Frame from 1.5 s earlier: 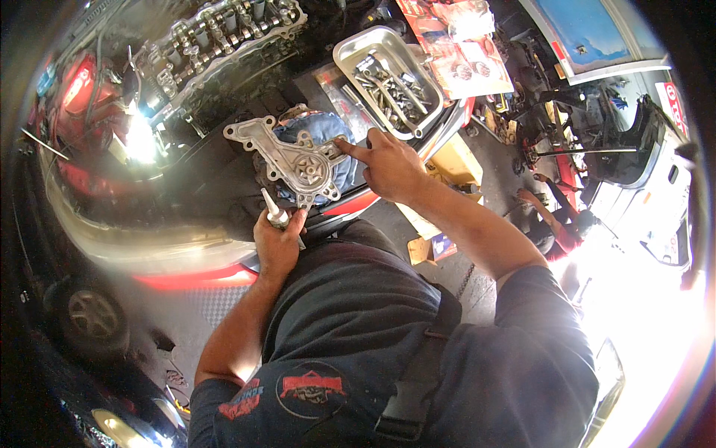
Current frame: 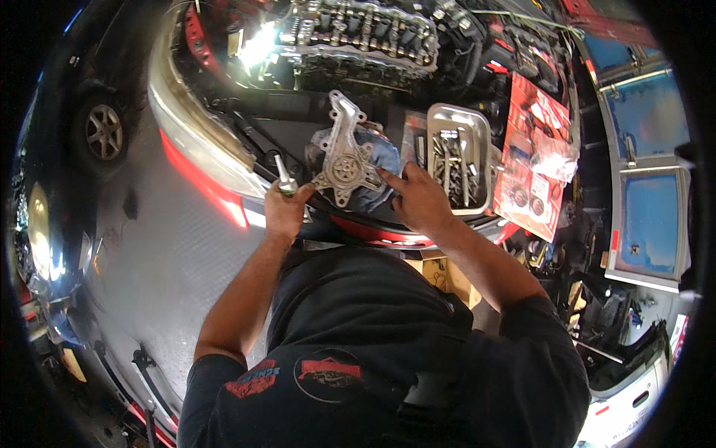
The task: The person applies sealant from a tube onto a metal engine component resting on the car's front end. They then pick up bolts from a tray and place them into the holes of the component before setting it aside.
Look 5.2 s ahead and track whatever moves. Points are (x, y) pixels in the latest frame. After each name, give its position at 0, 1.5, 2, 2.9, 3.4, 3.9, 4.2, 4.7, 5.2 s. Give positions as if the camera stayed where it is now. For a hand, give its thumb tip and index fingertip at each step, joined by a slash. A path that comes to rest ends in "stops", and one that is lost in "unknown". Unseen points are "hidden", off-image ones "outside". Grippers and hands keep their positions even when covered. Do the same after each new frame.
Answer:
sealant tube with white nozzle: (288, 185) (285, 183) (300, 212) (293, 177) stops
left hand: (310, 187)/(299, 190) (310, 183)/(300, 185) (295, 184)/(295, 204) (311, 186)/(305, 189) (311, 187)/(315, 189) stops
right hand: (396, 202)/(381, 171) (388, 218)/(382, 186) (337, 243)/(333, 201) (379, 219)/(387, 185) (371, 233)/(381, 195) (366, 233)/(383, 194) (371, 228)/(386, 187) (365, 233)/(379, 193) (338, 236)/(348, 195)

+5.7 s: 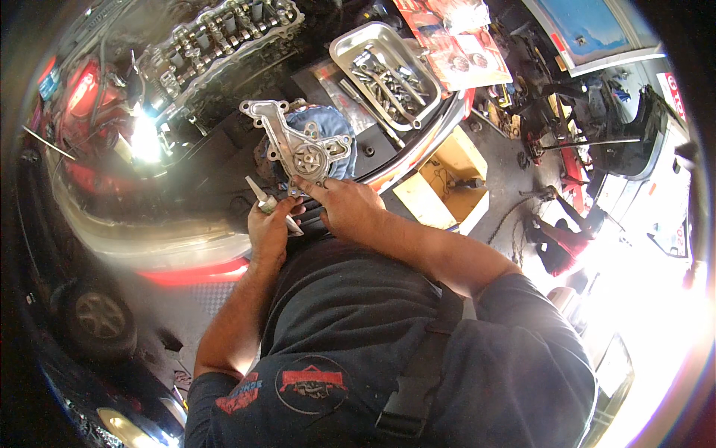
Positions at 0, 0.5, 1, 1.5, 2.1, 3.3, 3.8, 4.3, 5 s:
sealant tube with white nozzle: (267, 204) (283, 217) (279, 213) (274, 204) (274, 204) (282, 215) (283, 216) (273, 204) (272, 205)
left hand: (287, 194)/(287, 198) (267, 200)/(276, 208) (275, 200)/(279, 207) (294, 199)/(288, 194) (294, 198)/(289, 196) (255, 197)/(285, 216) (263, 198)/(280, 212) (294, 198)/(290, 201) (294, 199)/(288, 202)
right hand: (325, 211)/(301, 178) (315, 213)/(290, 184) (317, 184)/(299, 156) (314, 188)/(294, 160) (318, 201)/(298, 169) (312, 209)/(291, 181) (314, 203)/(292, 181) (305, 171)/(286, 152) (324, 187)/(296, 174)

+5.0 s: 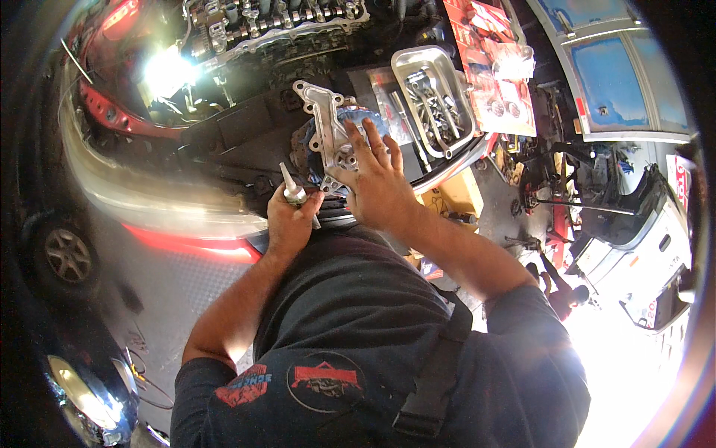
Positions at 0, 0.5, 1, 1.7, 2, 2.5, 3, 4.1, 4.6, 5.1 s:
silver metal water pump with pulley: (332, 134) (335, 136) (335, 136) (337, 139) (337, 140) (337, 143) (341, 145) (336, 150) stops
sealant tube with white nozzle: (294, 194) (299, 201) (305, 207) (295, 194) (294, 194) (292, 193) (289, 194) (278, 199) (263, 234) (329, 243)
left hand: (319, 194)/(311, 195) (294, 178)/(303, 197) (284, 181)/(301, 204) (321, 194)/(314, 196) (320, 195)/(312, 196) (318, 193)/(310, 196) (315, 192)/(308, 196) (305, 193)/(294, 199) (276, 214)/(268, 222) (306, 239)/(321, 235)
right hand: (354, 190)/(330, 169) (355, 190)/(329, 157) (345, 201)/(324, 179) (350, 200)/(332, 166) (374, 205)/(346, 182) (375, 218)/(359, 178) (372, 217)/(362, 176) (385, 191)/(378, 165) (386, 174)/(366, 147) (395, 165)/(381, 156)

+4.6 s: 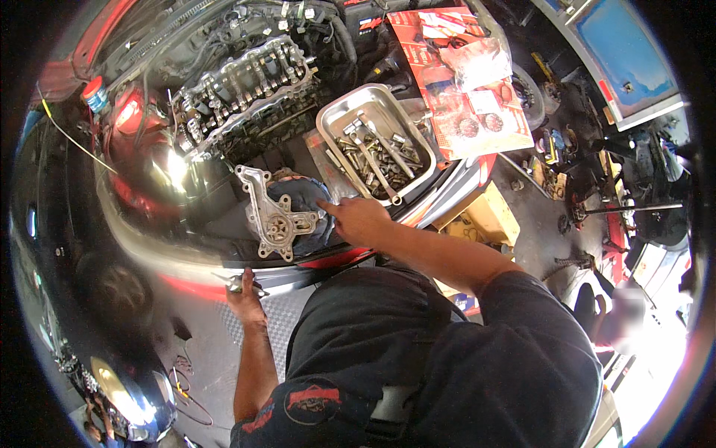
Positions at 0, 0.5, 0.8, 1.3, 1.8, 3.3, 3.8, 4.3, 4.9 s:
silver metal water pump with pulley: (272, 217) (272, 217) (272, 217) (272, 217) (272, 217) (229, 213) (205, 202) (226, 200) (205, 222)
sealant tube with white nozzle: (239, 284) (269, 296) (308, 252) (386, 142) (379, 107) hidden hidden hidden hidden
left hand: (248, 270)/(246, 275) (240, 293)/(267, 289) (315, 248)/(311, 244) (374, 204)/(362, 194) (295, 319)/(300, 316) (212, 261)/(196, 213) (193, 239)/(190, 200) (167, 236)/(188, 194) (185, 251)/(196, 210)
right hand: (343, 229)/(322, 205) (347, 219)/(339, 211) (405, 187)/(403, 177) (397, 140)/(396, 124) (387, 105)/(389, 93) (257, 266)/(269, 223) (219, 235)/(233, 208) (226, 225)/(239, 204) (228, 275)/(245, 221)

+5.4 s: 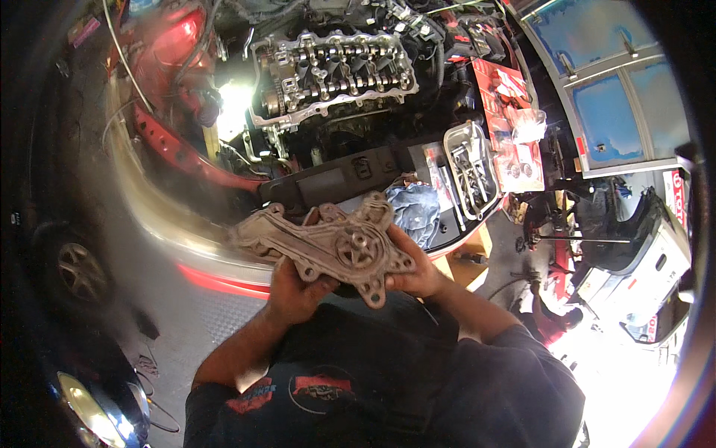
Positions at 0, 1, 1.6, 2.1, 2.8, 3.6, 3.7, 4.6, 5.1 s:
silver metal water pump with pulley: (333, 246) (316, 231) (313, 160) (325, 186) (333, 221) (288, 220) (292, 230) (299, 214) (291, 216)
silver combination wrench: (468, 185) (468, 185) (468, 185) (468, 185) (468, 185) (468, 185) (463, 189) (465, 181) (469, 166)
chrome ratchet handle: (476, 174) (476, 174) (476, 174) (476, 174) (476, 174) (476, 174) (476, 174) (476, 174) (474, 158)
left hand: (337, 279)/(322, 236) (392, 264)/(329, 229) (313, 198)/(269, 140) (295, 214)/(299, 134) (291, 246)/(311, 167) (298, 224)/(298, 207) (306, 232)/(299, 211) (332, 197)/(312, 184) (321, 192)/(300, 182)
right hand: (379, 277)/(373, 220) (378, 230)/(335, 234) (396, 256)/(391, 235) (369, 251)/(380, 186) (425, 267)/(456, 222) (471, 218)/(477, 209) (464, 218)/(469, 206) (465, 196)/(470, 179) (469, 182)/(476, 170)

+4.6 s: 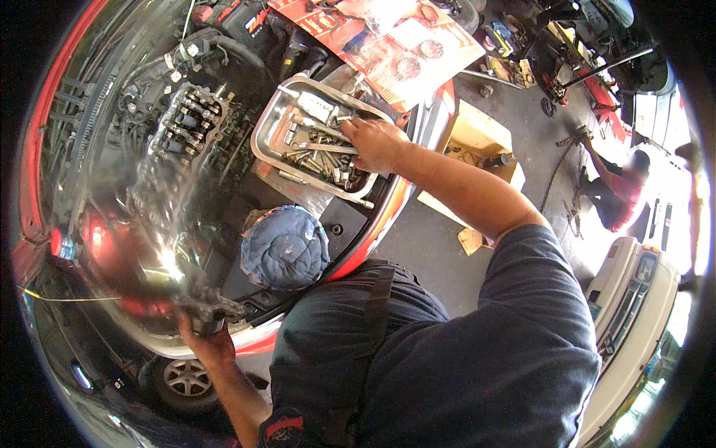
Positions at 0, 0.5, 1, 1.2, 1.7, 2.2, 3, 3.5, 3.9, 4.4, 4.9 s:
silver metal water pump with pulley: (208, 307) (209, 305) (212, 299) (214, 297) (212, 293) (216, 291) (209, 305) (234, 268) (220, 287) (214, 301) (215, 300)
silver combination wrench: (336, 148) (322, 131) stops
chrome ratchet handle: (331, 131) (318, 119) stops
small bunch of steel bolts: hidden hidden hidden hidden hidden (358, 180) (351, 177) (349, 208) (317, 223) (307, 242) (326, 251)
left hand: (181, 315)/(187, 296) (184, 307)/(188, 293) (186, 302)/(191, 288) (187, 302)/(192, 288) (187, 298)/(190, 282) (194, 295)/(194, 277) (220, 306)/(192, 288) (216, 286)/(203, 251) (181, 318)/(194, 277) (183, 328)/(191, 293) (186, 327)/(194, 296)
right hand: (358, 158)/(350, 133) (345, 143)/(346, 120) (331, 135)/(329, 119) (346, 167)/(341, 160) (346, 168)/(339, 162) (366, 185)/(371, 179) (366, 172)/(352, 170) (362, 201)/(352, 198) (329, 213)/(308, 211) (322, 246)/(295, 231) (321, 259)/(318, 250)

